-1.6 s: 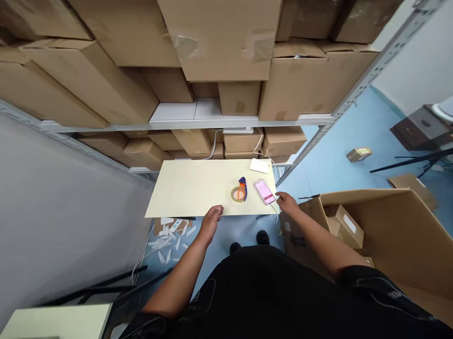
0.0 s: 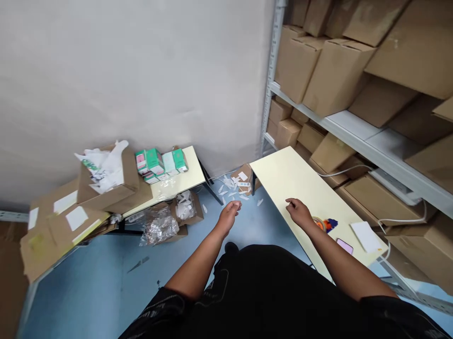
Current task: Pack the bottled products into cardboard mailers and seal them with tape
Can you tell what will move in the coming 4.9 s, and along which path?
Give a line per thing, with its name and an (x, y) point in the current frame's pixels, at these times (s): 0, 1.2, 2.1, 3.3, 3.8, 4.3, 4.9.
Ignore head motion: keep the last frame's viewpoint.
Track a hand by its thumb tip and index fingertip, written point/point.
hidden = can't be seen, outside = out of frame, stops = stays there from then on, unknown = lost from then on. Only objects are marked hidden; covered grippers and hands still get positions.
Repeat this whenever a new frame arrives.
green product box with pink bottle picture: (180, 160) (180, 160) (180, 160) (185, 171) (188, 177) (188, 178) (186, 172)
left hand: (239, 202)/(242, 204) (152, 193)/(160, 195) (170, 162)/(172, 163) (183, 172)/(181, 173) (185, 177)/(185, 176) (179, 181)/(178, 180) (181, 175)/(182, 172)
right hand: (289, 206)/(285, 202) (205, 175)/(204, 174) (186, 162)/(187, 162) (189, 175)/(189, 174) (191, 173)/(193, 175) (187, 174)/(192, 176) (185, 173)/(187, 173)

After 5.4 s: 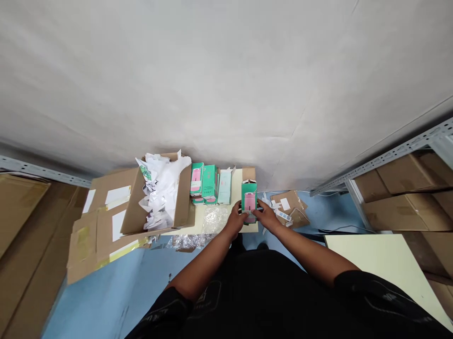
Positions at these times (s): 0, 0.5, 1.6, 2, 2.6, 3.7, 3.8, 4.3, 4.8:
green product box with pink bottle picture: (249, 201) (250, 195) (386, 295) outside (445, 329) outside outside outside outside
left hand: (248, 213)/(244, 200) (246, 210)/(245, 196) (370, 310)/(379, 288) outside (433, 328)/(444, 320) outside outside (437, 322)/(433, 311) outside
right hand: (253, 211)/(252, 199) (252, 208)/(254, 195) (376, 313)/(389, 301) outside (427, 335)/outside outside outside outside outside

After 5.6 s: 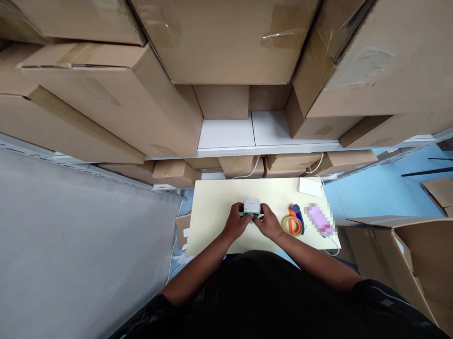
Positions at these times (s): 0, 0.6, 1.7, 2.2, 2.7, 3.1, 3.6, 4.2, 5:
green product box with pink bottle picture: (251, 208) (253, 218) (253, 217) (246, 218) (246, 220) (243, 225) (241, 224) (245, 246) (270, 279)
white bottle with metallic lid: hidden hidden (252, 218) (248, 219) (249, 219) (249, 221) (249, 217) (246, 213) (246, 209)
left hand: (249, 214)/(244, 206) (247, 210)/(245, 210) (248, 221)/(248, 204) (238, 221)/(245, 207) (241, 222)/(248, 210) (246, 239)/(246, 211) (247, 231)/(239, 202) (249, 227)/(242, 200) (249, 220)/(245, 200)
right hand: (254, 216)/(257, 209) (257, 223)/(258, 221) (260, 222)/(259, 211) (254, 225)/(250, 215) (245, 226)/(250, 217) (247, 229)/(249, 216) (251, 219)/(257, 211) (247, 211)/(257, 205) (264, 211)/(254, 197)

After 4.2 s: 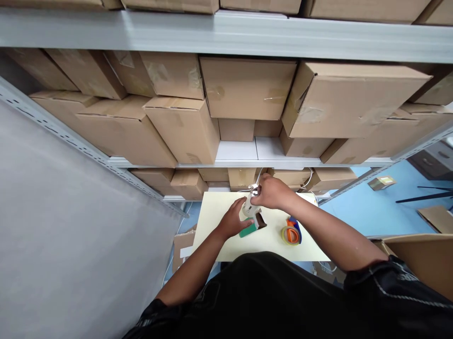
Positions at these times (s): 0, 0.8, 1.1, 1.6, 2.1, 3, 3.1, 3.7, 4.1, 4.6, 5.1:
green product box with pink bottle picture: (250, 227) (265, 225) stops
white bottle with metallic lid: (251, 201) (252, 195) (256, 194) (257, 192) (258, 192) (259, 194) (258, 193) (258, 196) stops
left hand: (252, 221)/(247, 199) (253, 205)/(251, 193) (254, 202)/(247, 192) (255, 198)/(250, 188) (256, 197)/(252, 186) (259, 199)/(254, 188) (257, 198)/(254, 187) (261, 203)/(254, 188) (258, 201)/(254, 192) (255, 198)/(251, 193) (254, 198)/(249, 192)
right hand: (252, 198)/(260, 196) (265, 193)/(258, 186) (265, 194)/(262, 186) (267, 190)/(266, 185) (268, 189)/(264, 185) (266, 190)/(260, 189) (268, 189)/(261, 187) (266, 191)/(261, 188) (266, 192)/(261, 192) (266, 193)/(260, 191) (268, 193)/(264, 190)

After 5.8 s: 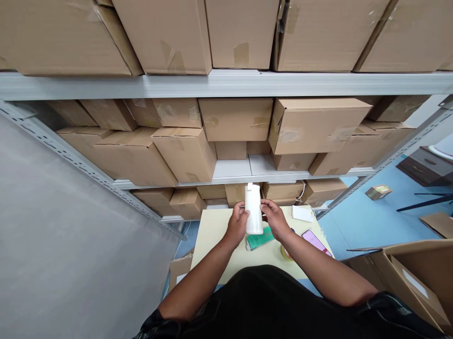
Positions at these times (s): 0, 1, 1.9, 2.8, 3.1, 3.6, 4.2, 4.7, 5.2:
white bottle with metallic lid: (253, 209) (253, 211) (254, 211) (259, 213) (270, 209) (293, 212) (279, 208) (266, 215) (263, 218)
left hand: (249, 210)/(247, 204) (249, 210)/(249, 205) (254, 212)/(251, 203) (261, 215)/(255, 201) (255, 213)/(259, 214) (267, 241)/(262, 222) (257, 243)/(254, 228) unknown
right hand: (260, 205)/(259, 203) (262, 203)/(260, 202) (259, 203)/(259, 205) (258, 207)/(258, 201) (268, 204)/(268, 199) (292, 209)/(293, 204) (278, 207)/(281, 201) (263, 220)/(267, 208) (261, 226)/(262, 211)

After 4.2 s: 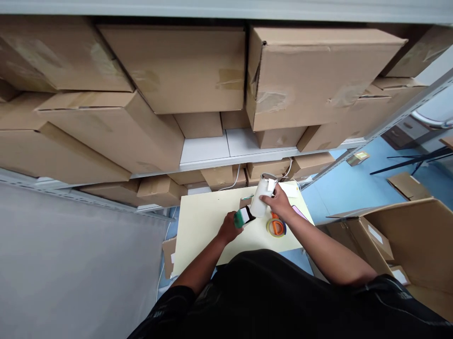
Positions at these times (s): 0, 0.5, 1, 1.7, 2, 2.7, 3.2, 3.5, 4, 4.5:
white bottle with metallic lid: (263, 196) (248, 205) (244, 209) (240, 211) (240, 214) (240, 224) (239, 222) (238, 224) (241, 222) hidden
right hand: (261, 196)/(265, 188) (244, 211)/(249, 196) (242, 217)/(243, 201) (239, 218)/(239, 201) (238, 222)/(238, 204) (245, 231)/(239, 218) (246, 228)/(245, 218) (245, 227)/(243, 221) (246, 226)/(244, 219) (247, 227)/(246, 214)

